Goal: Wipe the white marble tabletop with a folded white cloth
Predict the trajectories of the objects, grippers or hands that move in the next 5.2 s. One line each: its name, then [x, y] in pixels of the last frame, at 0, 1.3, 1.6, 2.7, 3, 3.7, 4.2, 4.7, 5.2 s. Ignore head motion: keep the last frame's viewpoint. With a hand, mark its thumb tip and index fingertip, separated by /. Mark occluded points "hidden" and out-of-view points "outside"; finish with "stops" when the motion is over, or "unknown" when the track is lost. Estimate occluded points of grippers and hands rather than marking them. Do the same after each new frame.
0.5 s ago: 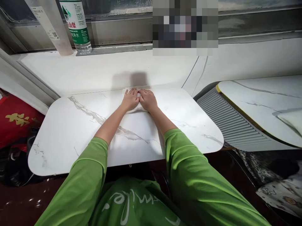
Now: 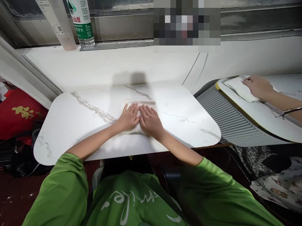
folded white cloth: [139, 117] [120, 103] [114, 129] [101, 103] [95, 119] [69, 125] [76, 106] [104, 136] [111, 111]
left hand: [138, 117]/[140, 108] [117, 102]/[120, 95] [112, 128]/[114, 117] [98, 102]/[101, 94] [91, 119]/[94, 109] [65, 125]/[68, 115] [73, 105]/[76, 98] [103, 135]/[103, 123] [110, 109]/[111, 101]
right hand: [141, 116]/[140, 107] [121, 101]/[119, 95] [115, 127]/[113, 116] [102, 101]/[100, 95] [93, 120]/[94, 110] [65, 126]/[66, 116] [75, 105]/[75, 99] [104, 137]/[102, 125] [113, 109]/[109, 102]

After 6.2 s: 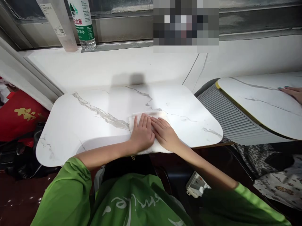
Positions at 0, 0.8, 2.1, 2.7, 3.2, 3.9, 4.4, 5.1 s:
folded white cloth: [151, 131] [142, 97] [179, 106] [167, 91] [165, 103] [156, 123] [149, 96] [147, 95]
left hand: [152, 131]/[150, 118] [140, 94]/[140, 88] [178, 103]/[178, 95] [166, 87]/[166, 82] [164, 100]/[163, 94] [157, 119]/[157, 111] [148, 91]/[148, 86] [147, 92]/[147, 86]
right hand: [153, 129]/[145, 119] [143, 94]/[138, 89] [182, 103]/[177, 98] [169, 87]/[165, 83] [166, 101]/[163, 95] [161, 121]/[155, 112] [151, 93]/[147, 88] [150, 92]/[146, 87]

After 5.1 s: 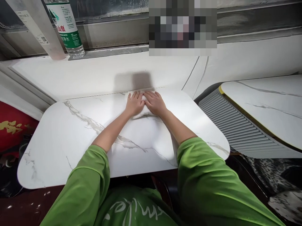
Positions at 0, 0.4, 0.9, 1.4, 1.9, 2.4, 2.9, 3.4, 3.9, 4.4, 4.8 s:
folded white cloth: [143, 103] [135, 137] [129, 140] [125, 105] [125, 107] [122, 150] [120, 127] [120, 106] [117, 132] [111, 150] [107, 118]
left hand: [142, 100]/[142, 94] [135, 133]/[136, 122] [129, 137]/[129, 124] [122, 103]/[124, 96] [122, 105]/[124, 99] [121, 147]/[122, 133] [117, 121]/[119, 112] [116, 103]/[120, 98] [114, 130]/[117, 120] [109, 144]/[111, 133] [104, 115]/[107, 109]
right hand: [145, 100]/[142, 94] [138, 133]/[136, 121] [132, 135]/[129, 124] [127, 102]/[123, 97] [127, 105]/[124, 99] [125, 147]/[122, 133] [121, 122]/[119, 113] [121, 104]/[119, 99] [119, 131]/[118, 120] [112, 146]/[110, 132] [108, 116]/[106, 109]

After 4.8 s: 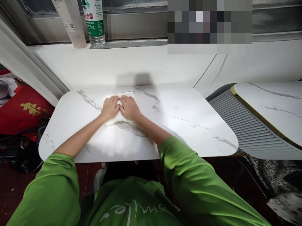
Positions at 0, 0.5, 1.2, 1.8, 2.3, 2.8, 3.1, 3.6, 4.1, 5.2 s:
folded white cloth: [119, 108] [120, 95] [110, 135] [103, 124] [104, 99] [103, 103] [99, 121] [91, 143] [88, 117] [94, 101]
left hand: [117, 105]/[120, 99] [117, 92]/[120, 88] [108, 130]/[111, 120] [101, 122]/[105, 114] [101, 95]/[104, 91] [102, 101]/[104, 95] [97, 118]/[98, 110] [89, 139]/[91, 128] [86, 115]/[89, 109] [92, 98]/[94, 94]
right hand: [121, 106]/[119, 99] [121, 93]/[118, 89] [111, 132]/[111, 120] [104, 124]/[103, 114] [105, 96]/[102, 92] [105, 101]/[103, 96] [100, 120]/[98, 111] [91, 144]/[89, 130] [89, 117]/[86, 110] [96, 100]/[92, 95]

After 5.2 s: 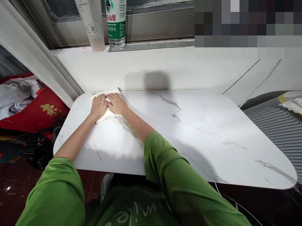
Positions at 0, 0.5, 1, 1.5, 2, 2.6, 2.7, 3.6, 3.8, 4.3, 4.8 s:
folded white cloth: [107, 104] [140, 142] [146, 133] [144, 104] [150, 123] [156, 130] [156, 124] [157, 102] [159, 112] [173, 147] [173, 125]
left hand: [105, 101]/[107, 97] [142, 137]/[143, 125] [147, 129]/[149, 119] [143, 100]/[146, 95] [150, 119]/[150, 110] [156, 126]/[158, 117] [156, 120]/[158, 112] [156, 99]/[158, 94] [159, 109]/[161, 103] [177, 144]/[176, 131] [176, 122]/[176, 112]
right hand: [110, 103]/[106, 97] [145, 140]/[140, 128] [151, 132]/[145, 121] [148, 102]/[143, 96] [154, 121]/[149, 112] [162, 129]/[156, 119] [161, 123]/[155, 114] [160, 100]/[156, 95] [164, 111]/[158, 104] [182, 146]/[174, 134] [182, 124]/[173, 116]

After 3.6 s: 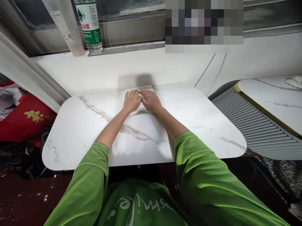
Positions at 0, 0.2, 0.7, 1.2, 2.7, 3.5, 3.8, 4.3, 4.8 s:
folded white cloth: [140, 100] [141, 108] [154, 137] [154, 118] [163, 126] [164, 113] [161, 104] [165, 111] [194, 134]
left hand: [137, 96]/[140, 93] [141, 105]/[142, 100] [157, 133]/[156, 123] [156, 115]/[155, 107] [164, 124]/[164, 115] [167, 110]/[166, 103] [163, 101]/[163, 95] [166, 109]/[164, 101] [198, 130]/[193, 120]
right hand: [142, 97]/[138, 94] [145, 107]/[140, 101] [161, 134]/[153, 125] [160, 116]/[153, 110] [168, 126]/[162, 116] [169, 109]/[165, 106] [166, 100]/[162, 97] [169, 108]/[163, 102] [199, 129]/[190, 119]

